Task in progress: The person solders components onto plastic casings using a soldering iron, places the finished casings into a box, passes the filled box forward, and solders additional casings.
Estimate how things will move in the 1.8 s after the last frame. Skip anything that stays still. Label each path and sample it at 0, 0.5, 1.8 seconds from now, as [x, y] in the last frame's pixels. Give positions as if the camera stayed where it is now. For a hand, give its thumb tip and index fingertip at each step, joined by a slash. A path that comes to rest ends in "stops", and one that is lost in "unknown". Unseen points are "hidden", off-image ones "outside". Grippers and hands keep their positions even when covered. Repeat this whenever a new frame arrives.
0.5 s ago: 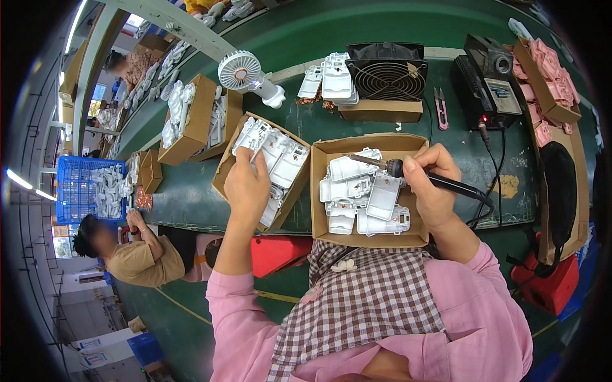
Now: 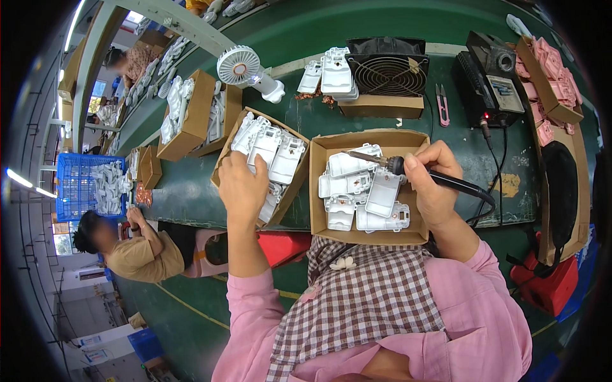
white plastic casings: [265, 147] [268, 148] [235, 131]
left hand: [257, 156]/[240, 158] [273, 157]/[262, 146] [242, 138]/[238, 126]

